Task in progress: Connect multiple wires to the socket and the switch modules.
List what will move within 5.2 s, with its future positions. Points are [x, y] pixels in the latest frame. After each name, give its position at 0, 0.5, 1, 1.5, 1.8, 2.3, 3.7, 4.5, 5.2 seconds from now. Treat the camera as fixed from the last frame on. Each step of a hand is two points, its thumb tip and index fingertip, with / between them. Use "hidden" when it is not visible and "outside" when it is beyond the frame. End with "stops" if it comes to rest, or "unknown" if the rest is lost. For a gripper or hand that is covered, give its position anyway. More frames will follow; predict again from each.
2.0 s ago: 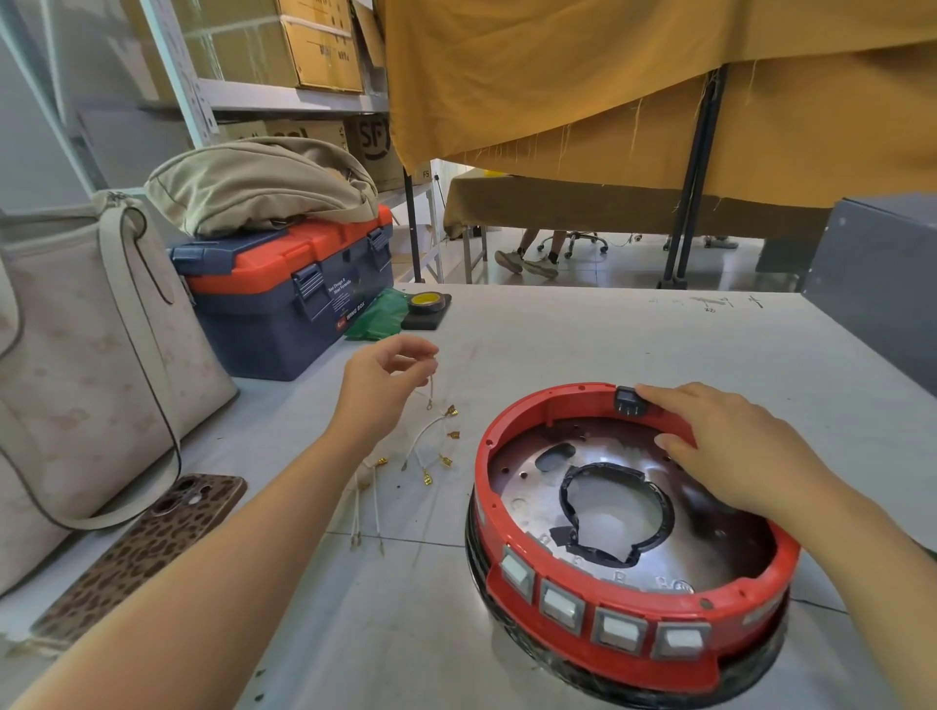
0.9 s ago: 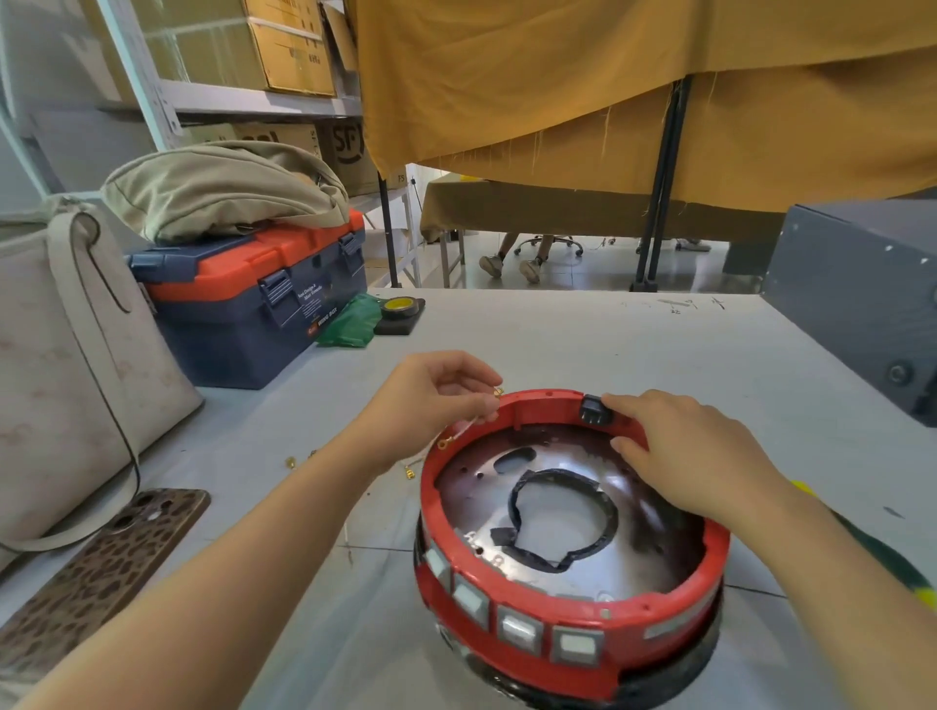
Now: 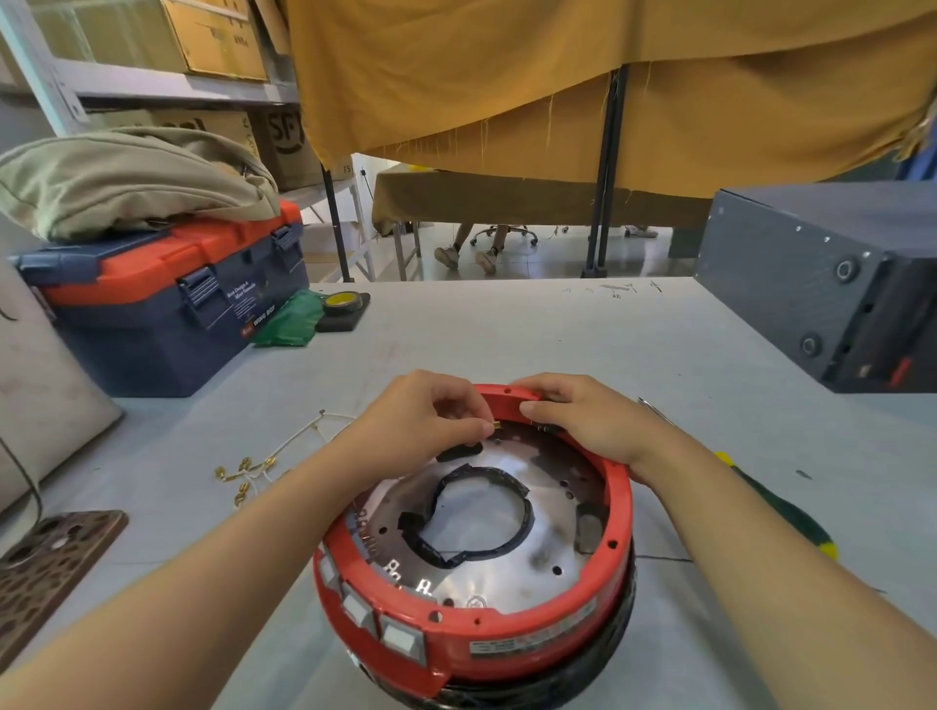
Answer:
short white wire with brass terminals: [488, 429] [521, 443] [525, 450] [539, 453] [538, 453] [542, 451] [518, 471] [528, 463] [528, 463]
left hand: [493, 425]/[494, 426] [527, 435]/[532, 436] [535, 440]/[538, 444] [542, 443]/[544, 448] [539, 443]/[539, 449] [539, 442]/[536, 449] [540, 443]/[542, 452] [533, 412]/[540, 410] [343, 456]/[364, 426]
right hand: [518, 407]/[497, 395] [536, 400]/[523, 403] [538, 411]/[513, 402] [538, 409]/[513, 405] [537, 409]/[513, 406] [538, 410]/[515, 405] [535, 408]/[521, 410] [538, 407]/[529, 408] [535, 433]/[524, 412]

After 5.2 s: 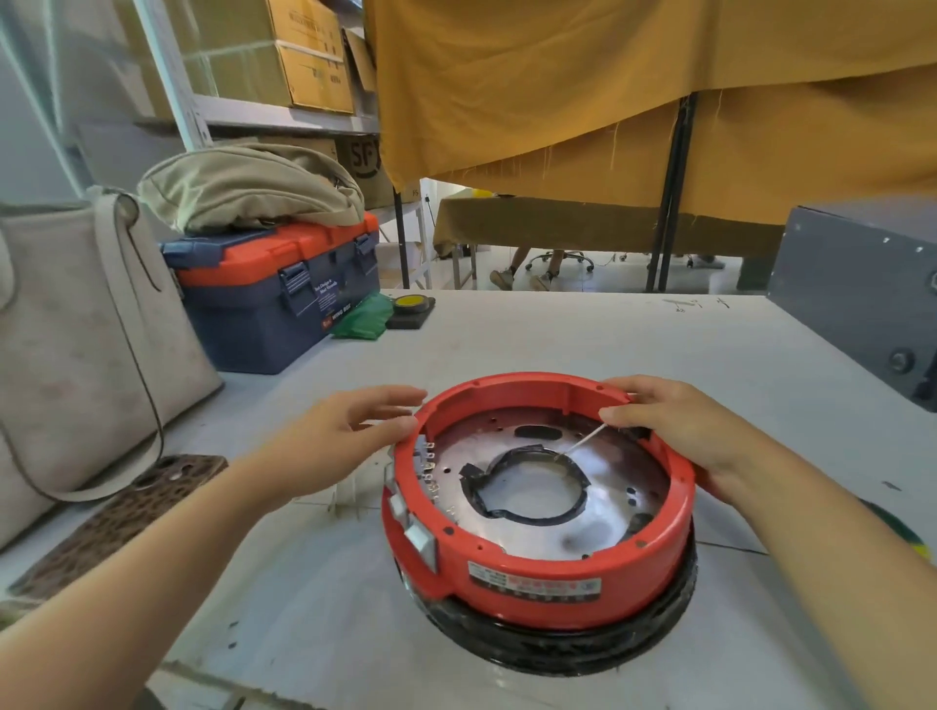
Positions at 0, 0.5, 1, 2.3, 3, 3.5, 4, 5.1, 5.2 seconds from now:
round red appliance housing: [540, 509] [555, 500] [554, 500] [555, 499] [555, 500] [557, 500] [560, 501] stops
left hand: [417, 419]/[437, 394] [369, 445]/[366, 444] [367, 464]/[364, 464] [343, 443]/[353, 442] [353, 436]/[365, 423] [360, 426]/[365, 423] [352, 447]/[359, 445] [381, 426]/[383, 431] [382, 420]/[377, 427]

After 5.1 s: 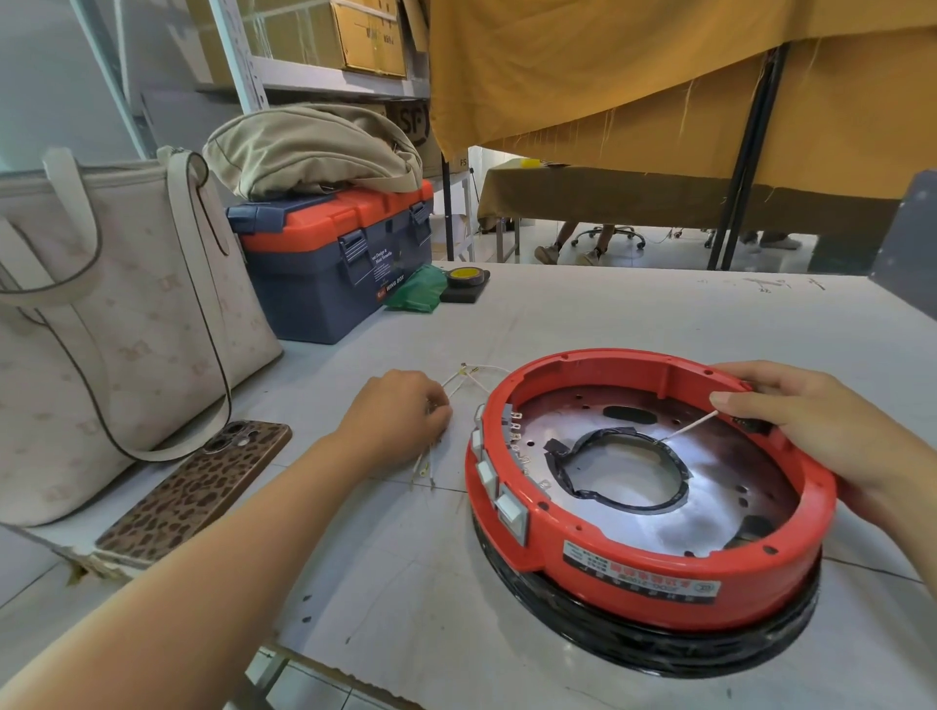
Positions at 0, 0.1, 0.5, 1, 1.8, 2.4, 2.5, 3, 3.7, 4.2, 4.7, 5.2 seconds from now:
round red appliance housing: [650, 498] [650, 499] [647, 498] [644, 498] [643, 497] [643, 498] [644, 498] [644, 496] [638, 496] [614, 491] [618, 492] [610, 487]
white wire with ring terminal: hidden hidden hidden hidden [458, 365] [463, 345] [452, 350] [438, 367] [497, 360] [579, 348] [694, 423] [639, 454]
branched white wire harness: [468, 370] [468, 370] [468, 370] [468, 370] [485, 350] [483, 321] [486, 315] [484, 370] stops
left hand: [446, 402]/[447, 407] [447, 396]/[441, 402] [449, 398]/[464, 406] [443, 380]/[460, 380] [455, 362]/[466, 358] [457, 347]/[455, 321] [455, 345]/[451, 322] [438, 355]/[456, 334] [493, 338]/[507, 339] [575, 344]/[594, 347] [710, 410]/[718, 419] [712, 412]/[712, 418]
right hand: [706, 401]/[691, 383] [708, 403]/[691, 383] [709, 402]/[690, 382] [708, 403]/[690, 381] [709, 405]/[691, 383] [708, 403]/[693, 381] [710, 402]/[693, 382] [706, 404]/[690, 384] [707, 402]/[692, 381] [705, 399]/[694, 384] [725, 387]/[711, 380] [732, 391]/[711, 375]

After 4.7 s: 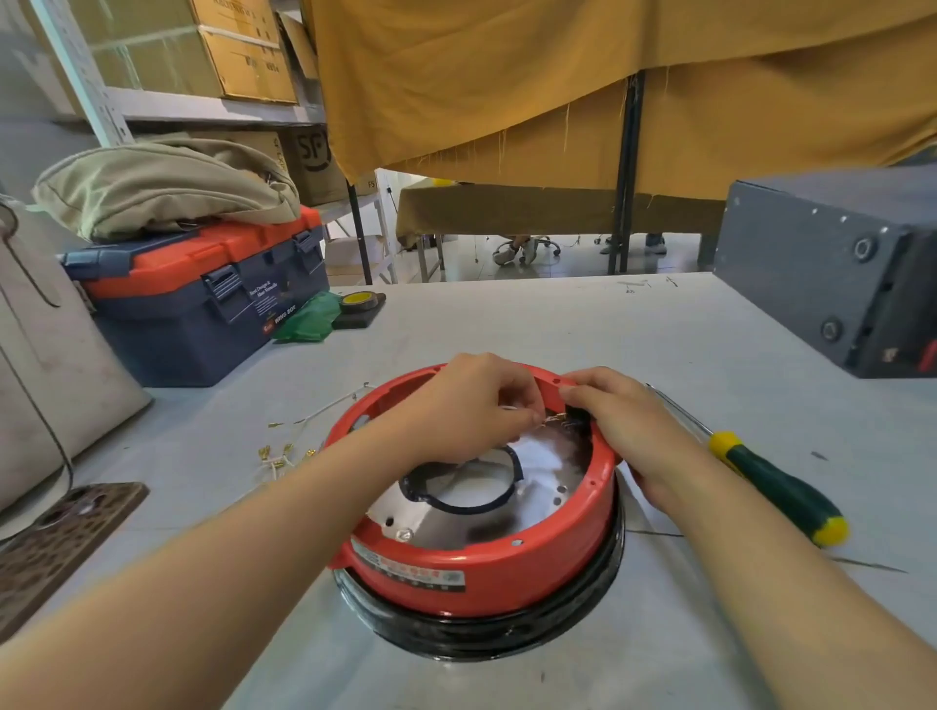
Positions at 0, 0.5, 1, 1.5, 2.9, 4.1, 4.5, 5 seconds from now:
white wire with ring terminal: [524, 427] [484, 463] [548, 427] [553, 424] stops

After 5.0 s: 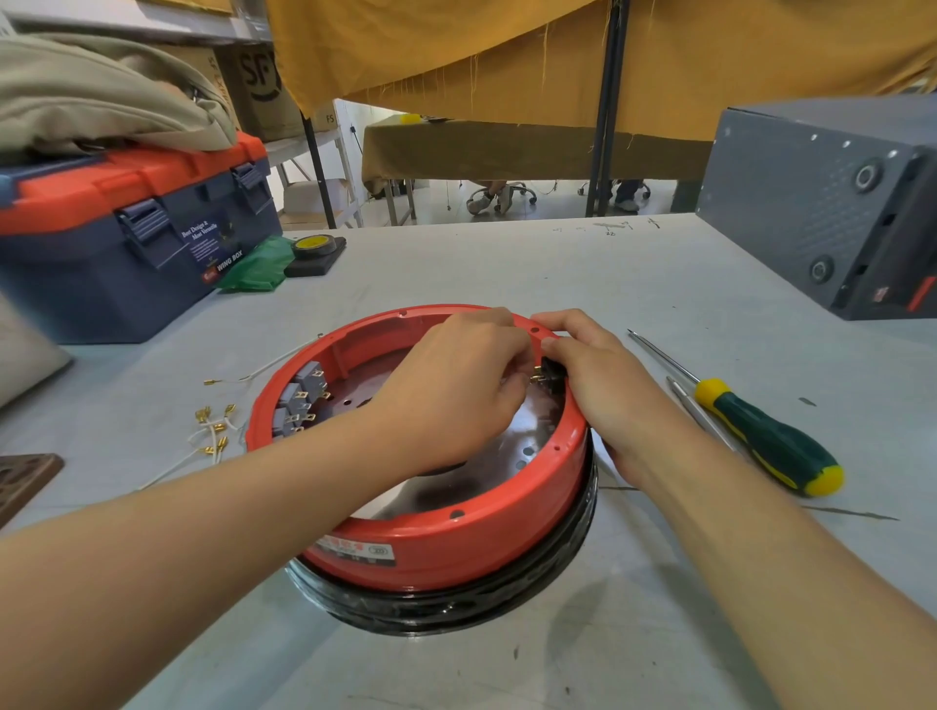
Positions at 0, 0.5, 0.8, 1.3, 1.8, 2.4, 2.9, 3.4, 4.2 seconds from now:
round red appliance housing: [423, 458] [423, 458] [423, 458] [422, 457] [424, 457] [436, 459] [475, 450] [500, 444] [505, 443]
white wire with ring terminal: [533, 372] [528, 374] [526, 375] [522, 377] [529, 375] [492, 395] stops
branched white wire harness: [287, 354] [287, 354] [287, 354] [287, 354] [287, 354] [287, 354] [287, 354] [287, 354] [272, 370]
left hand: [520, 364]/[525, 374] [524, 357]/[526, 371] [525, 358]/[528, 372] [507, 371]/[516, 371] [511, 366]/[517, 372] [446, 333]/[454, 324] [292, 355]/[327, 342] [319, 395]/[344, 367] [290, 398]/[299, 400]
right hand: [539, 341]/[510, 328] [540, 342]/[512, 331] [542, 344]/[514, 331] [541, 338]/[514, 325] [543, 340]/[513, 328] [548, 344]/[529, 318] [569, 350]/[534, 326] [576, 348]/[538, 320] [577, 351]/[543, 316]

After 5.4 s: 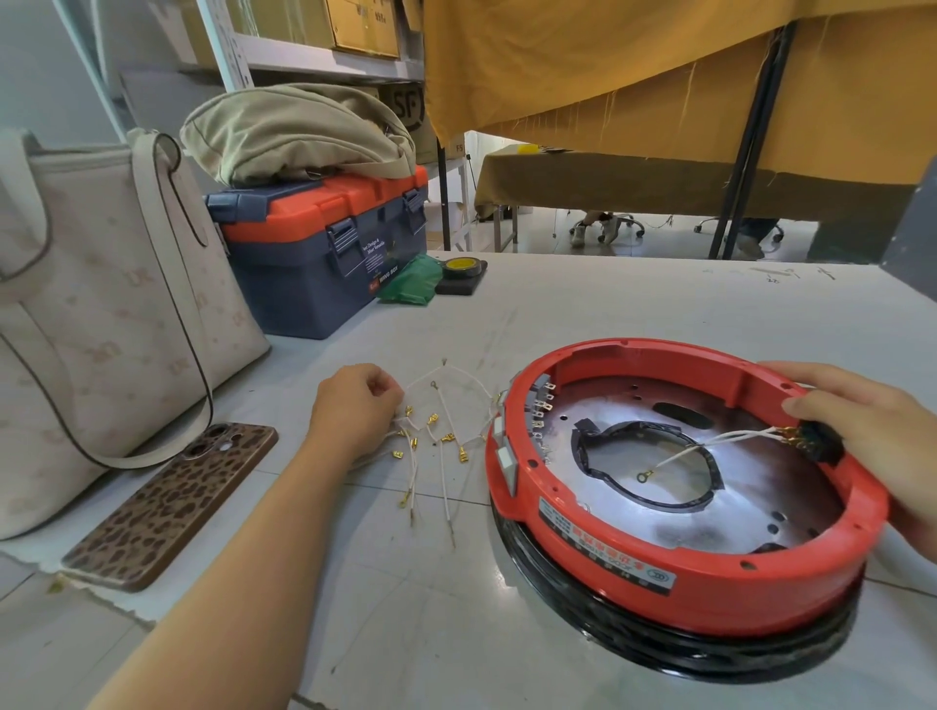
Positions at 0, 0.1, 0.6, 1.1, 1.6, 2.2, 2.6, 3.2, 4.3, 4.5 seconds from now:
round red appliance housing: [685, 493] [684, 492] [679, 493] [662, 491] stops
branched white wire harness: [445, 369] [445, 351] [441, 296] [476, 223] [737, 281] [793, 305] [758, 313] [697, 332] [647, 373] [623, 388]
left hand: [393, 387]/[399, 393] [394, 370]/[401, 376] [381, 354]/[402, 322] [401, 298]/[422, 259] [609, 343]/[628, 319] [611, 304]/[662, 282] [598, 333]/[631, 325] [596, 405]/[617, 390] [591, 391]/[612, 353] [571, 405]/[587, 405]
right hand: [780, 409]/[743, 364] [782, 407]/[746, 364] [779, 409]/[744, 367] [774, 404]/[738, 376] [765, 360]/[753, 322] [741, 385]/[746, 375] [750, 379]/[728, 358] [743, 387]/[705, 351] [635, 351]/[612, 312] [717, 342]/[696, 342]

